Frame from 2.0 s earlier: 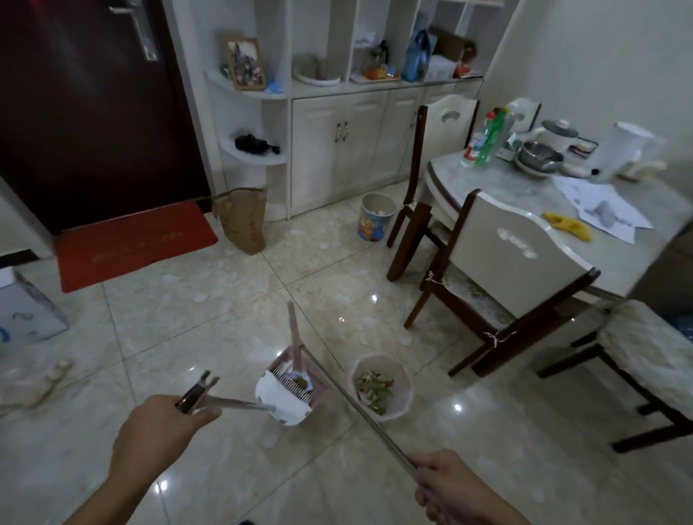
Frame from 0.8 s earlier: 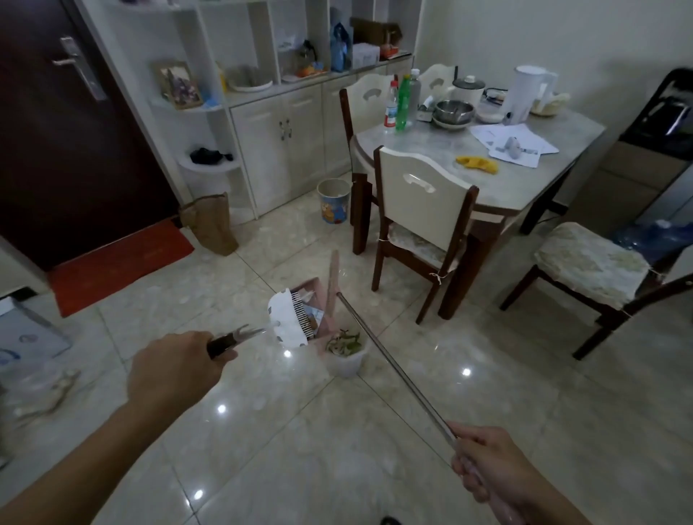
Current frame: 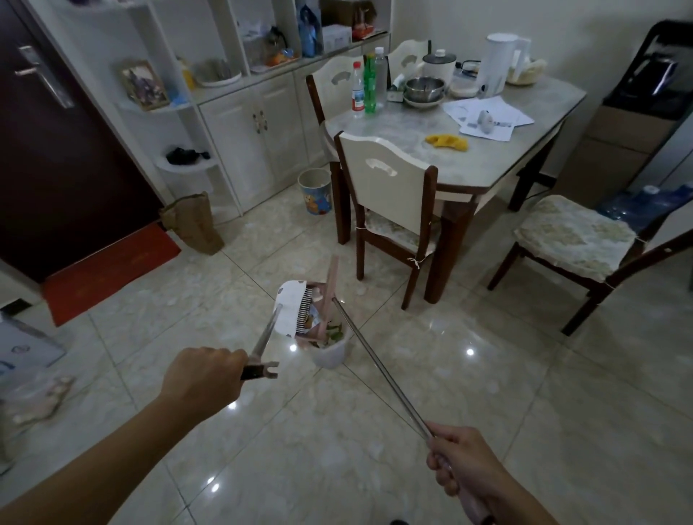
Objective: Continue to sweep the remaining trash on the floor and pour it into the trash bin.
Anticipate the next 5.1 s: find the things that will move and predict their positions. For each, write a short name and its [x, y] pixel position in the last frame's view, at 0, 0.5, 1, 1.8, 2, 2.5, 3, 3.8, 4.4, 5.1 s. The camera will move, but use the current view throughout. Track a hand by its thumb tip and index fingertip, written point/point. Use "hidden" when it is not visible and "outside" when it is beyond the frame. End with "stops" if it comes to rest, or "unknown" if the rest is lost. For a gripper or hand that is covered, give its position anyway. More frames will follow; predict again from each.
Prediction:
pink and white long-handled dustpan: [297, 308] [309, 310] [322, 313] [344, 313] [345, 313] [341, 309] [345, 310] [346, 323] [340, 326] [279, 323]
pink broom with metal handle: [381, 366] [388, 361] [383, 375] [390, 384] [395, 386] [398, 392] [401, 398] [396, 407] [388, 402] [402, 387]
paper scraps and sweepings: [314, 315] [328, 317] [342, 321] [357, 334] [357, 335] [357, 332] [360, 327] hidden hidden [329, 338]
left hand: [252, 365]/[233, 365] [272, 356]/[255, 353] [291, 343]/[275, 346] [318, 345]/[310, 347] [318, 341]/[311, 344] [315, 351]/[307, 353] [317, 340]/[314, 345] [318, 378]/[323, 371] [309, 338]/[290, 341] [223, 336]/[197, 341]
right hand: [428, 444]/[416, 424] [428, 442]/[419, 422] [416, 451]/[407, 433] [416, 461]/[405, 448] [420, 462]/[407, 449] [435, 481]/[425, 460] [431, 483]/[423, 468] [427, 494]/[419, 497] [416, 487]/[404, 480] [453, 474]/[433, 472]

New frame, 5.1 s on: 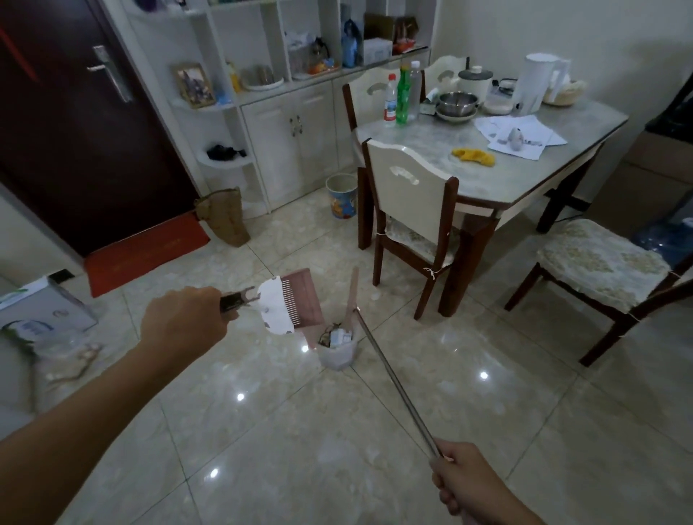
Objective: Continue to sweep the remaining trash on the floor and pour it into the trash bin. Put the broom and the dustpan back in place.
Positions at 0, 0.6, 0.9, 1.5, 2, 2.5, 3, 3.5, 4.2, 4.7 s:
pink and white long-handled dustpan: [286, 303] [217, 378] [200, 438] outside outside outside outside outside outside outside
pink broom with metal handle: [395, 379] [316, 390] [280, 440] outside outside outside hidden hidden hidden hidden
left hand: [235, 307]/[213, 309] [163, 396]/[131, 414] [147, 459]/[121, 480] outside outside outside outside unknown
right hand: [434, 466]/[415, 461] [376, 415]/[371, 425] [337, 451]/[335, 456] outside outside outside unknown

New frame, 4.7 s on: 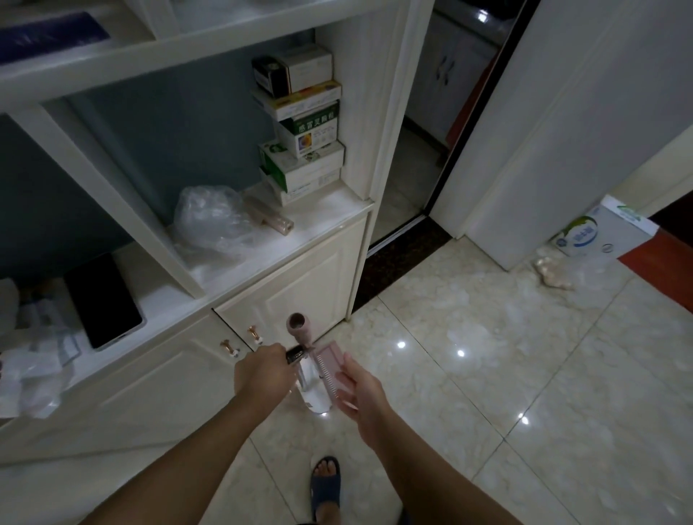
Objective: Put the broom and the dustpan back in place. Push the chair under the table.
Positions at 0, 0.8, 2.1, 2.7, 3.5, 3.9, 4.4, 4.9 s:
pink and white long-handled dustpan: [317, 382] [335, 420] hidden hidden hidden hidden hidden hidden
pink broom with metal handle: [307, 345] [310, 363] hidden hidden hidden hidden hidden hidden
left hand: [289, 362]/[280, 364] [297, 386]/[277, 372] unknown
right hand: [342, 356]/[339, 367] [395, 410]/[404, 417] unknown

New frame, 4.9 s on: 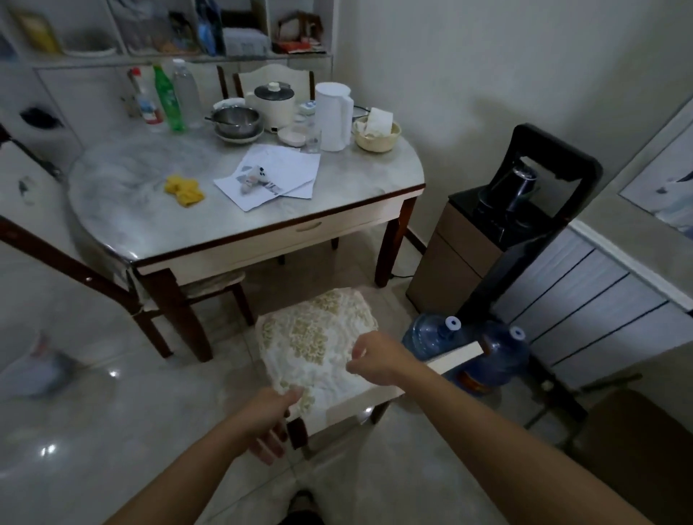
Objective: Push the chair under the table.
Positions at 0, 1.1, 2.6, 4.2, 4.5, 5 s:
white and brown chair with floral cushion: [330, 357] [341, 376] [342, 361] [328, 321] [327, 318] [338, 312]
left hand: [304, 385]/[287, 413] [319, 411]/[317, 420] [305, 380]/[315, 380] [281, 283]/[275, 290] [276, 289]/[276, 288] [300, 279]/[305, 275]
right hand: [350, 362]/[362, 359] [427, 353]/[447, 358] [431, 321]/[431, 331] [397, 271]/[397, 283] [392, 267]/[393, 280] [399, 241]/[401, 254]

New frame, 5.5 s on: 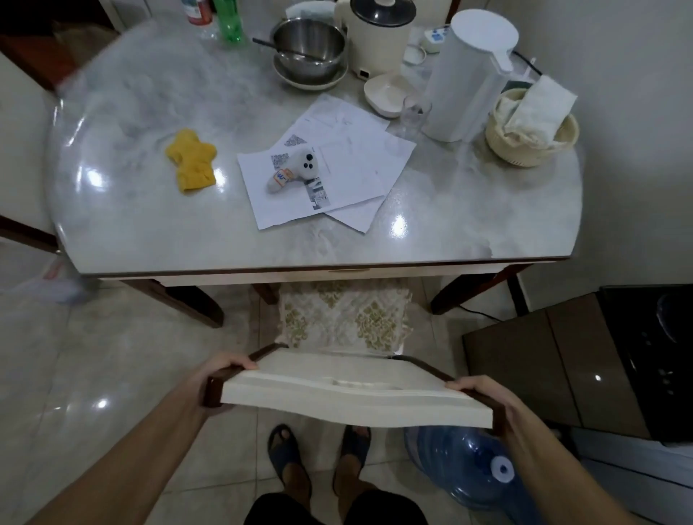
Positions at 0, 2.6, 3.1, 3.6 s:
white and brown chair with floral cushion: [346, 357] [379, 286] [398, 275] [397, 280]
right hand: [445, 390]/[441, 401] [465, 283]/[465, 290] unknown

